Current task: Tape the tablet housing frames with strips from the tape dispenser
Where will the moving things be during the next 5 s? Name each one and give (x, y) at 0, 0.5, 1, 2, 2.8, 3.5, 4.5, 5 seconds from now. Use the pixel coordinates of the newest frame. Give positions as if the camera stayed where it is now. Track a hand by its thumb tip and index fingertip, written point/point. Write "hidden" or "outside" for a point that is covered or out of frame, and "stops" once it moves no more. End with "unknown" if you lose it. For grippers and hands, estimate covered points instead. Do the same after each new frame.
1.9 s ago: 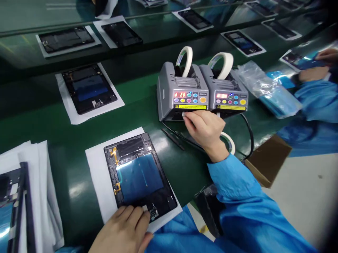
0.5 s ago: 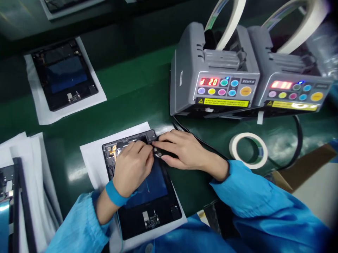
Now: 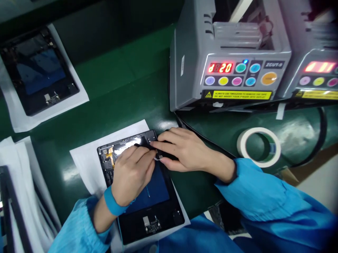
black tablet housing on white sheet: (39, 70) (39, 70) (39, 70) (39, 70) (39, 70) (39, 70) (39, 70) (94, 125)
short white tape strip: (157, 157) (156, 160) (153, 158) hidden (156, 150) hidden hidden hidden
long white tape strip: (280, 111) (280, 111) (280, 111) (280, 111) (290, 104) (104, 157) hidden hidden
left hand: (152, 158)/(156, 154) (152, 155)/(153, 157) (147, 154)/(149, 157) (147, 153)/(149, 156) (147, 164)/(147, 158) (118, 189)/(113, 168) (118, 196)/(109, 174) (115, 194)/(110, 175)
right hand: (159, 159)/(151, 144) (159, 163)/(154, 148) (158, 161)/(154, 149) (156, 149)/(156, 148) (293, 113)/(288, 103) (108, 157)/(109, 152) (4, 156)/(19, 149) unknown

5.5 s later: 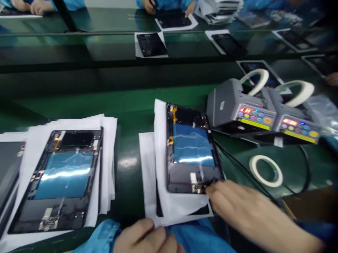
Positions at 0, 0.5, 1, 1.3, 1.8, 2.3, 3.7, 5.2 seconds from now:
black tablet housing on white sheet: (192, 149) (175, 172) (181, 175) stops
short white tape strip: hidden hidden (239, 124) (242, 131) (196, 149) (197, 151) (196, 146) hidden
left hand: (179, 240)/(174, 239) (179, 217)/(180, 220) (194, 216)/(191, 204) (194, 169)/(189, 164) (197, 150)/(193, 150) (200, 149)/(195, 149) (195, 146)/(193, 149) (194, 147)/(192, 149)
right hand: (216, 198)/(210, 203) (239, 145)/(238, 136) (243, 130)/(241, 125) (245, 136)/(240, 135) (205, 151)/(198, 146) (204, 155)/(197, 145) (204, 145)/(201, 144) (201, 147)/(198, 148)

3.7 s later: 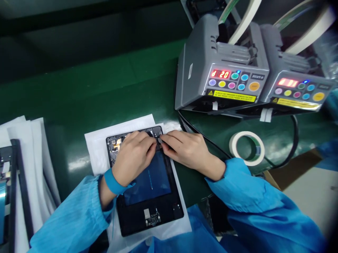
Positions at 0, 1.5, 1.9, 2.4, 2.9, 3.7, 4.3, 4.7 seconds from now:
long white tape strip: (264, 115) (264, 115) (264, 115) (264, 115) (174, 158) (116, 144) (115, 146) hidden
left hand: (155, 144)/(154, 146) (154, 145)/(153, 147) (155, 147)/(159, 141) (156, 147)/(160, 136) (149, 164)/(151, 155) (118, 170)/(117, 149) (117, 169)/(114, 153) (116, 173)/(113, 155)
right hand: (165, 142)/(162, 139) (161, 145)/(160, 144) (175, 173)/(169, 157) (275, 118)/(279, 107) (190, 165)/(185, 161) (117, 144)/(117, 141) (116, 147)/(118, 145) (122, 155)/(118, 149)

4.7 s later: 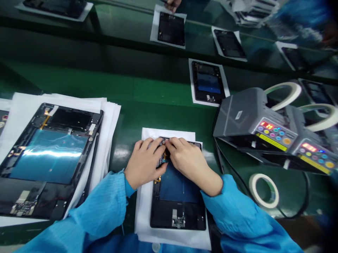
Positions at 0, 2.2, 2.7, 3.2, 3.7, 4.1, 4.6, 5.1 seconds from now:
short white tape strip: (254, 144) (254, 144) (254, 144) (261, 136) (185, 152) (183, 152) (182, 154) (180, 154)
left hand: (165, 162)/(165, 147) (152, 147)/(156, 134) (173, 148)/(170, 136) (171, 149)/(169, 138) (164, 150)/(166, 138) (163, 152)/(164, 141) (163, 155)/(164, 143) (163, 156)/(164, 143)
right hand: (171, 149)/(167, 144) outside/(181, 252) (279, 164)/(280, 156) (270, 145)/(263, 143) (192, 153)/(188, 152) (190, 154)/(186, 153) (187, 157)/(182, 155) (186, 157)/(181, 155)

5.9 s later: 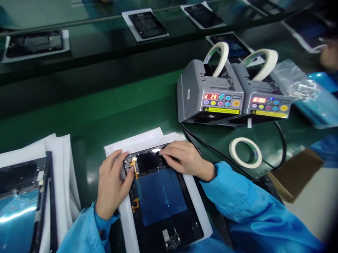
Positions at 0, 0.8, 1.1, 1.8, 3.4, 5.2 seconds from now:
short white tape strip: (160, 153) (175, 156) (175, 160) (174, 165) (169, 157) (174, 162)
long white tape strip: (249, 123) (249, 123) (249, 123) (249, 123) (249, 123) (198, 158)
left hand: (131, 167)/(128, 153) (158, 176)/(158, 166) (173, 162)/(169, 166) (174, 165)/(173, 165) (168, 162)/(168, 165) outside
right hand: (166, 156)/(160, 155) (181, 158)/(176, 155) (184, 163)/(176, 158) (182, 167)/(172, 156) (175, 158)/(172, 157) (192, 172)/(190, 170)

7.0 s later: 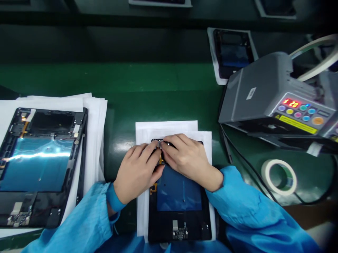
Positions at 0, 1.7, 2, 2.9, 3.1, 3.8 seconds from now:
black tablet housing on white sheet: (234, 53) hidden (204, 55) (184, 178) stops
left hand: (161, 164)/(160, 151) (98, 239)/(104, 221) unknown

